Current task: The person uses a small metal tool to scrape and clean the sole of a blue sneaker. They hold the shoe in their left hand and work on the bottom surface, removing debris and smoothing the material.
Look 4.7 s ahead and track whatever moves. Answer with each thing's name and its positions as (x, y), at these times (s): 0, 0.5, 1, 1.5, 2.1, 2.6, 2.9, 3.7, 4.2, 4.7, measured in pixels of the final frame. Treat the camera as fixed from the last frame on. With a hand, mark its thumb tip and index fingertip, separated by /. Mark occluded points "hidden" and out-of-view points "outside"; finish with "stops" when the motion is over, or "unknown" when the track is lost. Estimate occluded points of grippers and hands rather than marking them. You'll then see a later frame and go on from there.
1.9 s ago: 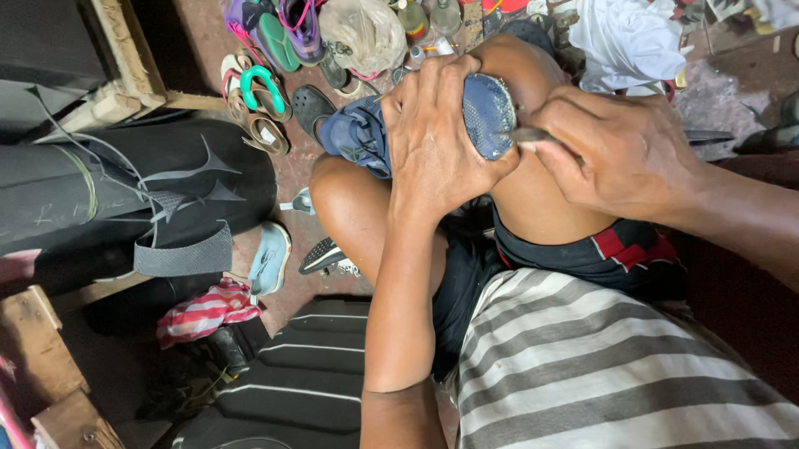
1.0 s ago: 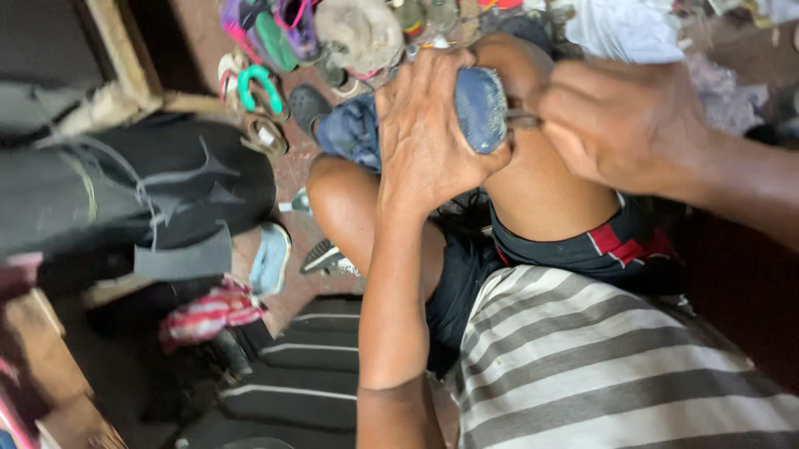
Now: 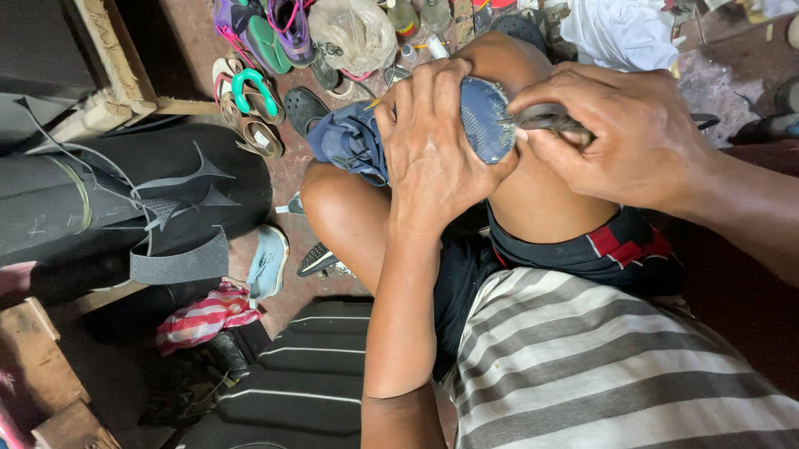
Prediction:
blue sneaker: (415, 130) (425, 140) (431, 136) (433, 132) (426, 132) (428, 124) (439, 119) (472, 207) (459, 224) (460, 225)
small metal scraping tool: (549, 121) (574, 117) (575, 108) (572, 114) (599, 87) (552, 118) (569, 140) (569, 127) (533, 156) (471, 169)
left hand: (512, 134)/(464, 60) (546, 138)/(482, 66) (556, 130)/(488, 58) (543, 134)/(487, 55) (537, 135)/(483, 61) (536, 140)/(490, 61) (538, 143)/(498, 51) (417, 149)/(461, 127) (401, 121)/(464, 148) (400, 101)/(448, 138)
right hand: (533, 131)/(524, 106) (560, 127)/(570, 100) (563, 121)/(568, 95) (565, 128)/(561, 95) (576, 107)/(578, 68) (566, 132)/(570, 101) (588, 146)/(590, 131) (574, 149)/(586, 124) (547, 180)/(541, 138) (513, 176)/(492, 151)

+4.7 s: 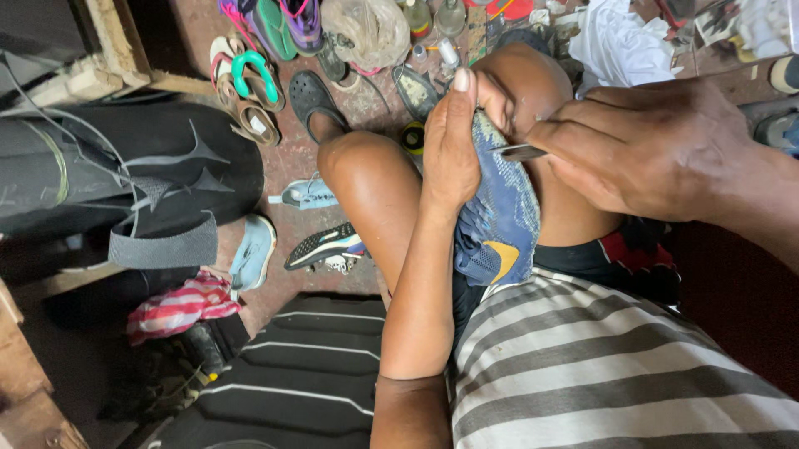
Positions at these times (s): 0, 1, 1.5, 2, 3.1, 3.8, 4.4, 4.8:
blue sneaker: (499, 210) (506, 206) (508, 208) (507, 206) (505, 210) (509, 207) (506, 209) (514, 222)
small metal scraping tool: (524, 151) (527, 145) (535, 154) (528, 145) (532, 171) (525, 158) (512, 162) (526, 172)
left hand: (458, 77)/(496, 122) (462, 73)/(497, 119) (467, 75)/(499, 119) (466, 74)/(497, 117) (462, 80)/(497, 127) (465, 77)/(496, 127) (454, 86)/(489, 131) (461, 120)/(500, 168)
right hand: (566, 161)/(550, 133) (567, 155)/(547, 132) (571, 151)/(556, 130) (570, 152)/(551, 140) (559, 167)/(549, 152) (570, 171)/(555, 151) (569, 176)/(540, 159) (565, 174)/(547, 152)

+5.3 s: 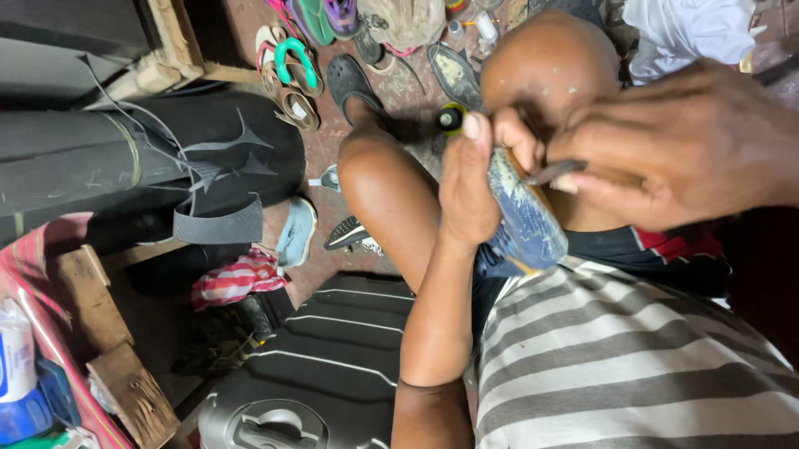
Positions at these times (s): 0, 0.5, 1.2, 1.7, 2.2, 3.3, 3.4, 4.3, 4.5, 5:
blue sneaker: (522, 220) (514, 190) (514, 209) (509, 209) (513, 212) (510, 209) (508, 208) stops
small metal scraping tool: (556, 172) (559, 149) (533, 171) (543, 184) (546, 194) (541, 199) (539, 200) (539, 175) (535, 190) (540, 188)
left hand: (467, 114)/(521, 173) (473, 103)/(517, 141) (504, 120)/(519, 158) (512, 126)/(520, 170) (529, 136)/(523, 166) (519, 129)/(520, 166) (518, 123)/(520, 167) (508, 120)/(513, 165) (509, 114)/(517, 165) (512, 115)/(516, 162)
right hand: (578, 184)/(565, 149) (574, 163)/(567, 135) (574, 177)/(541, 154) (557, 216)/(548, 169) (562, 220)/(556, 174) (549, 223)/(564, 172) (551, 221)/(563, 171) (543, 226)/(548, 152) (546, 223)/(537, 150) (547, 219)/(550, 163)

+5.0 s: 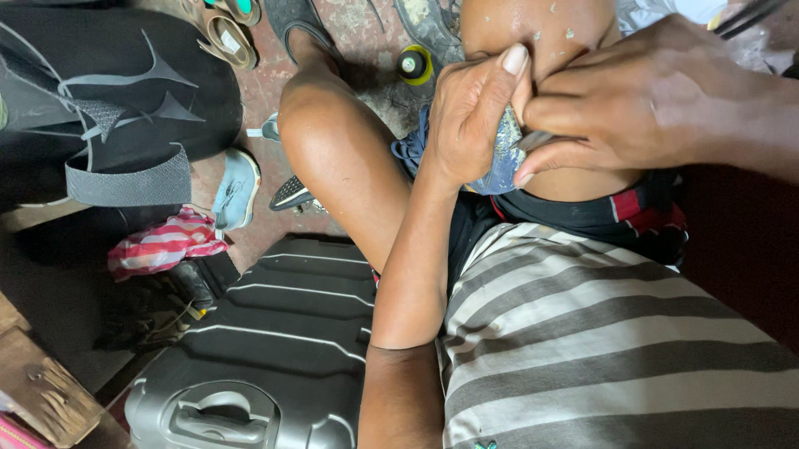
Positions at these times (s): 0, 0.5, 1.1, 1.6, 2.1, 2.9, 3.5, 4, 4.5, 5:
blue sneaker: (498, 160) (498, 160) (498, 158) (503, 164) (509, 156) (509, 152) (463, 141) stops
small metal scraping tool: (536, 141) (532, 141) (549, 128) (579, 66) (560, 63) (581, 50) (495, 100) (501, 118) (499, 111) (494, 107)
left hand: (516, 47)/(511, 110) (512, 43)/(513, 111) (509, 39)/(509, 112) (534, 75)/(537, 77) (535, 72)/(539, 69) (495, 42)/(508, 61) (421, 17)/(462, 61) (432, 9)/(466, 69) (429, 11)/(459, 61) (427, 13)/(456, 66)
right hand: (541, 177)/(548, 112) (532, 176)/(550, 112) (571, 140)/(567, 102) (581, 71)/(580, 51) (573, 51)/(571, 31) (580, 55)/(587, 50) (517, 139)/(523, 89) (504, 166)/(500, 100) (496, 147)/(509, 92) (491, 155)/(512, 87)

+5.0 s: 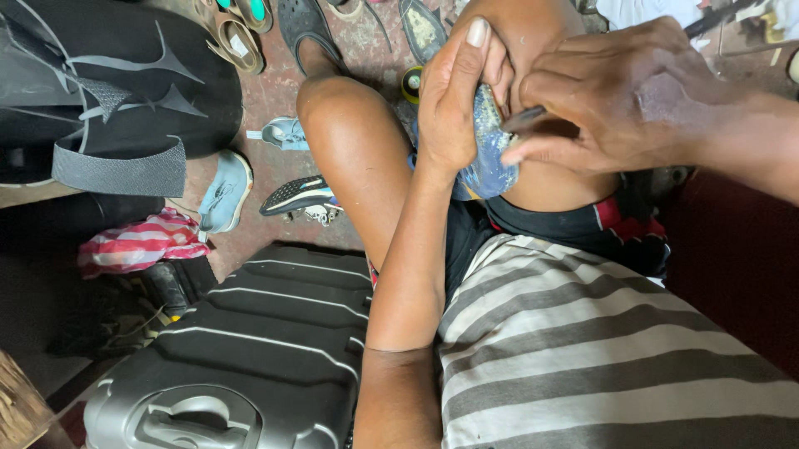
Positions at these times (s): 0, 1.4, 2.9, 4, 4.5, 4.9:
small metal scraping tool: (524, 120) (528, 127) (529, 118) (529, 135) (570, 90) (578, 76)
left hand: (472, 27)/(489, 79) (472, 28)/(494, 72) (471, 33)/(493, 75) (468, 33)/(490, 75) (458, 58)/(490, 79) (553, 118)/(544, 59)
right hand: (517, 165)/(542, 103) (514, 160)/(552, 107) (517, 166)/(545, 106) (517, 163)/(548, 113) (560, 125)/(570, 87) (595, 102)/(597, 62)

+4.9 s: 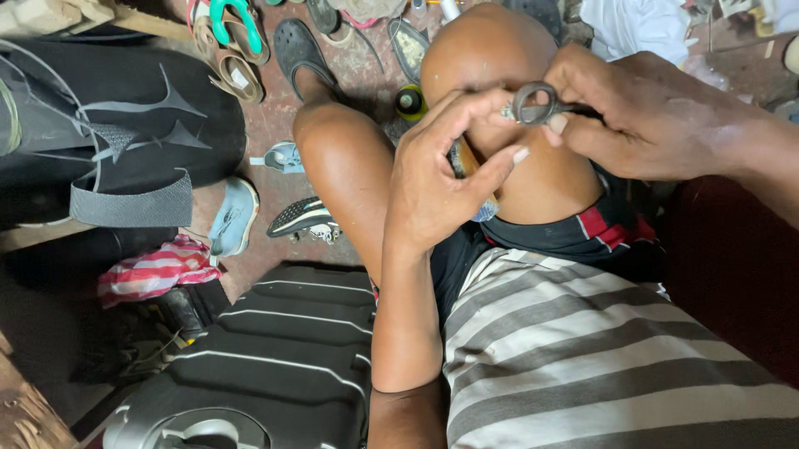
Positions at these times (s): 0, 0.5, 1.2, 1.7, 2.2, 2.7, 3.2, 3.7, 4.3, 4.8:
blue sneaker: (474, 185) (473, 182) (473, 182) (473, 182) (473, 182) (459, 183) (453, 184) (457, 189) stops
small metal scraping tool: (547, 106) (524, 104) (506, 82) (480, 76) (535, 63) (498, 131) (482, 174) (486, 136) (477, 160) (485, 166)
left hand: (519, 150)/(504, 99) (524, 136)/(500, 103) (503, 109)/(482, 103) (463, 108)/(463, 98) (382, 102)/(425, 98) (424, 92)/(471, 126) (419, 96)/(458, 137) (416, 100)/(454, 139) (428, 98)/(462, 139) (435, 99)/(466, 141)
right hand: (565, 130)/(564, 92) (559, 131)/(557, 94) (532, 104)/(545, 79) (498, 98)/(521, 47) (534, 90)/(573, 53) (503, 183)/(511, 134) (497, 208)/(482, 139) (511, 154)/(509, 129) (509, 205)/(480, 133) (497, 202)/(480, 144)

